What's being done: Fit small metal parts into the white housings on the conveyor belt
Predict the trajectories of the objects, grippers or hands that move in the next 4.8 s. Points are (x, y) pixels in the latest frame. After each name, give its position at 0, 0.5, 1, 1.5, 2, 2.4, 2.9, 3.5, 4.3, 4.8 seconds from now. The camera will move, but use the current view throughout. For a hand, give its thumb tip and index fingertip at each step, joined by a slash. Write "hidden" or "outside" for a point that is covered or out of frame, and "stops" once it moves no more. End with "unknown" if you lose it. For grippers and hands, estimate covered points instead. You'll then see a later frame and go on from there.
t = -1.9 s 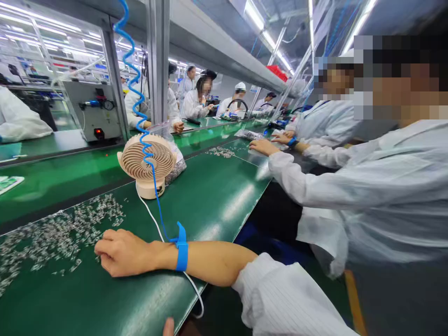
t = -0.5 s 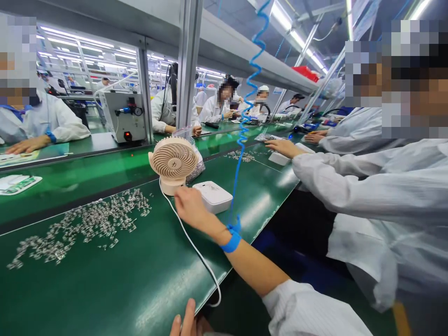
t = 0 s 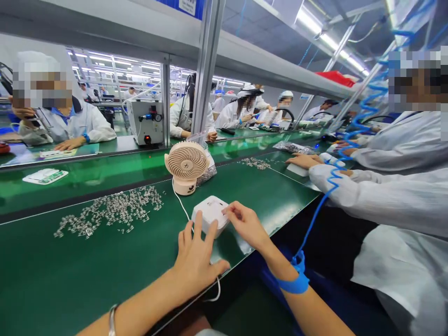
white plastic housing: (211, 215) (217, 223) (174, 258) (129, 319) (123, 323) (118, 328) (108, 330) outside hidden hidden
white plastic housing: hidden hidden hidden hidden hidden (207, 219) (207, 219) (207, 219) (126, 305) (105, 304)
small metal part: (224, 212) (226, 212) (183, 234) (152, 275) (154, 276) (155, 274) (157, 276) hidden hidden hidden
left hand: (222, 266)/(217, 229) (214, 244)/(207, 203) (172, 285)/(164, 236) (159, 322)/(143, 289) (173, 317)/(154, 281) (178, 313)/(153, 279) (178, 314)/(153, 280) (160, 312)/(143, 287) (144, 328)/(122, 301) (164, 326)/(140, 307)
right hand: (229, 208)/(227, 211) (226, 213)/(228, 215) (188, 234)/(187, 235) (157, 270)/(156, 279) (161, 271)/(157, 279) (160, 271)/(159, 278) (165, 279)/(156, 277) unknown

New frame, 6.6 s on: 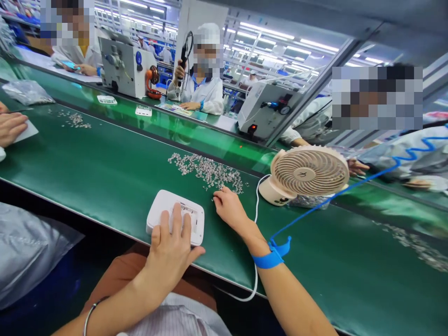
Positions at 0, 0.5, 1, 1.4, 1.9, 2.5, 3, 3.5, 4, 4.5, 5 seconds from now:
white plastic housing: (176, 217) (175, 217) (179, 214) (179, 213) (178, 211) (176, 209) (179, 209) (114, 166) (93, 155) (93, 155) hidden
white plastic housing: hidden hidden hidden hidden hidden (312, 234) (312, 234) (312, 234) (312, 234) (300, 240) (196, 220)
small metal part: hidden (212, 192) (205, 198) (196, 206) (197, 206) (197, 208) hidden hidden hidden hidden hidden
left hand: (198, 243)/(188, 214) (202, 241)/(188, 212) (208, 235)/(196, 211) (209, 235)/(198, 215) (209, 234)/(202, 215) (209, 235)/(202, 216) (208, 236)/(201, 216) (158, 193)/(150, 175) (167, 201)/(159, 190) (174, 208)/(171, 192) (191, 238)/(192, 214)
right hand: (216, 197)/(212, 200) (218, 196)/(209, 196) (209, 199)/(207, 202) (202, 205)/(198, 210) (202, 208)/(199, 212) (204, 213)/(195, 211) (204, 208)/(201, 207) (204, 207)/(200, 203) (312, 226)/(346, 234) (308, 247)/(330, 247) (240, 197)/(242, 192)

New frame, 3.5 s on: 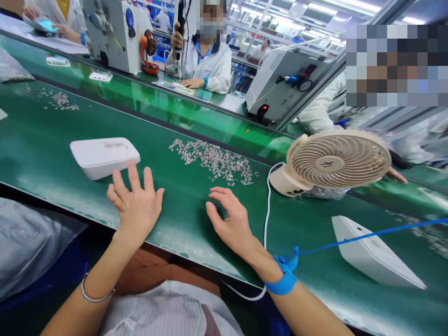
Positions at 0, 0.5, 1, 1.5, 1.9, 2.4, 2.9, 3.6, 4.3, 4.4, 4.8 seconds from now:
white plastic housing: (105, 157) (78, 144) (78, 144) hidden hidden hidden hidden hidden hidden hidden hidden
white plastic housing: (373, 254) (373, 254) (337, 251) (206, 225) (185, 205) (210, 216) (208, 213) (210, 219) (211, 214) (212, 214) (215, 212)
left hand: (159, 187)/(148, 166) (168, 194)/(159, 182) (177, 202)/(173, 185) (197, 235)/(197, 209) (213, 233)/(193, 226) (218, 247)/(212, 231) (204, 234)/(195, 211) (192, 237)/(197, 212) (206, 206)/(209, 194) (205, 205)/(208, 200) (203, 205)/(208, 203)
right hand: (211, 202)/(207, 198) (328, 220)/(365, 228) (324, 243)/(347, 242) (251, 191)/(252, 183) (256, 177)/(256, 175) (253, 173)/(250, 173) (252, 174)/(247, 175) (260, 174)/(253, 172) (224, 203)/(212, 199) (223, 206)/(212, 206) (221, 208)/(212, 211)

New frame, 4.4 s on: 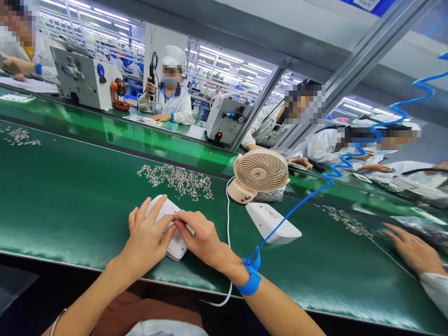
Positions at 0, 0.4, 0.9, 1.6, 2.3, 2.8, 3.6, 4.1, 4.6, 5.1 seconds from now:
white plastic housing: (167, 227) (168, 226) (168, 226) (166, 226) (167, 224) (169, 225) (167, 225) (165, 223) (167, 224) (85, 188)
small metal part: (174, 217) (176, 220) (174, 222) (185, 213) (186, 216) (189, 216) (186, 219) (184, 218) hidden hidden
left hand: (169, 223)/(174, 218) (167, 224)/(173, 221) (167, 228)/(172, 222) (170, 245)/(170, 227) (195, 250)/(183, 222) (197, 248)/(184, 219) (198, 246)/(183, 221) (199, 242)/(182, 220) (194, 249)/(180, 225) (137, 219)/(126, 198)
right hand: (181, 220)/(173, 222) (181, 223)/(174, 227) (180, 226)/(174, 230) (191, 213)/(186, 218) (191, 217)/(187, 222) (194, 218)/(188, 222) (196, 224)/(184, 220) (194, 225)/(184, 221) (188, 215)/(189, 209) (266, 229)/(288, 227)

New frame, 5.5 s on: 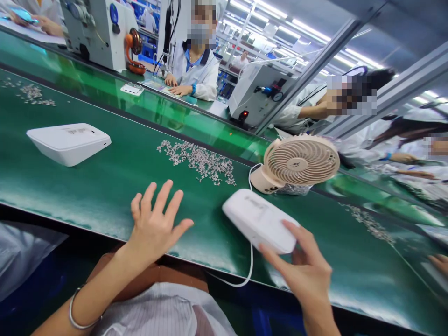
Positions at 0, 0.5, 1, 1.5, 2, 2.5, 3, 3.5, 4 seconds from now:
white plastic housing: (260, 221) (194, 212) (185, 205) (195, 205) (190, 204) stops
small metal part: hidden hidden hidden (234, 183) (220, 193) (218, 196) (208, 196) stops
left hand: (187, 219)/(181, 195) (192, 229)/(187, 212) (206, 233)/(191, 218) (201, 231)/(196, 216) (208, 229)/(196, 213) (218, 222)/(207, 215) (219, 225)/(210, 209) stops

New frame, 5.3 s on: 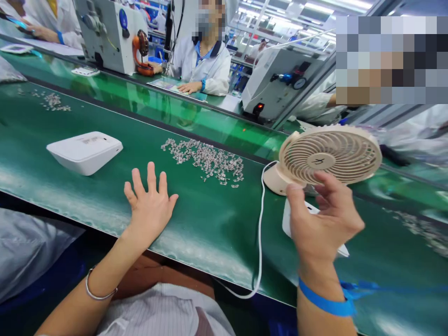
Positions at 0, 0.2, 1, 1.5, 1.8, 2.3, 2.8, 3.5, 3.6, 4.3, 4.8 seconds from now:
white plastic housing: (294, 222) (294, 222) (222, 232) (212, 232) (176, 210) (191, 228) (193, 210) stops
small metal part: hidden hidden hidden hidden hidden (235, 184) (236, 184) (217, 197) (216, 198) (212, 199) (212, 198)
left hand: (173, 193)/(164, 173) (173, 192)/(164, 177) (203, 235)/(201, 192) (202, 242)/(202, 209) (199, 231)/(180, 219) (222, 265)/(213, 225) (226, 230)/(210, 199) (225, 230)/(213, 209) (225, 231)/(213, 208) (227, 233)/(217, 209) (227, 233)/(217, 211)
right hand: (290, 185)/(309, 173) (285, 199)/(338, 191) (221, 252)/(237, 220) (219, 255)/(229, 214) (235, 223)/(246, 199) (237, 185)/(237, 189) (241, 187)/(234, 185) (223, 199)/(220, 203) (221, 200)/(217, 205) (219, 199)/(213, 204) (218, 199)/(213, 204)

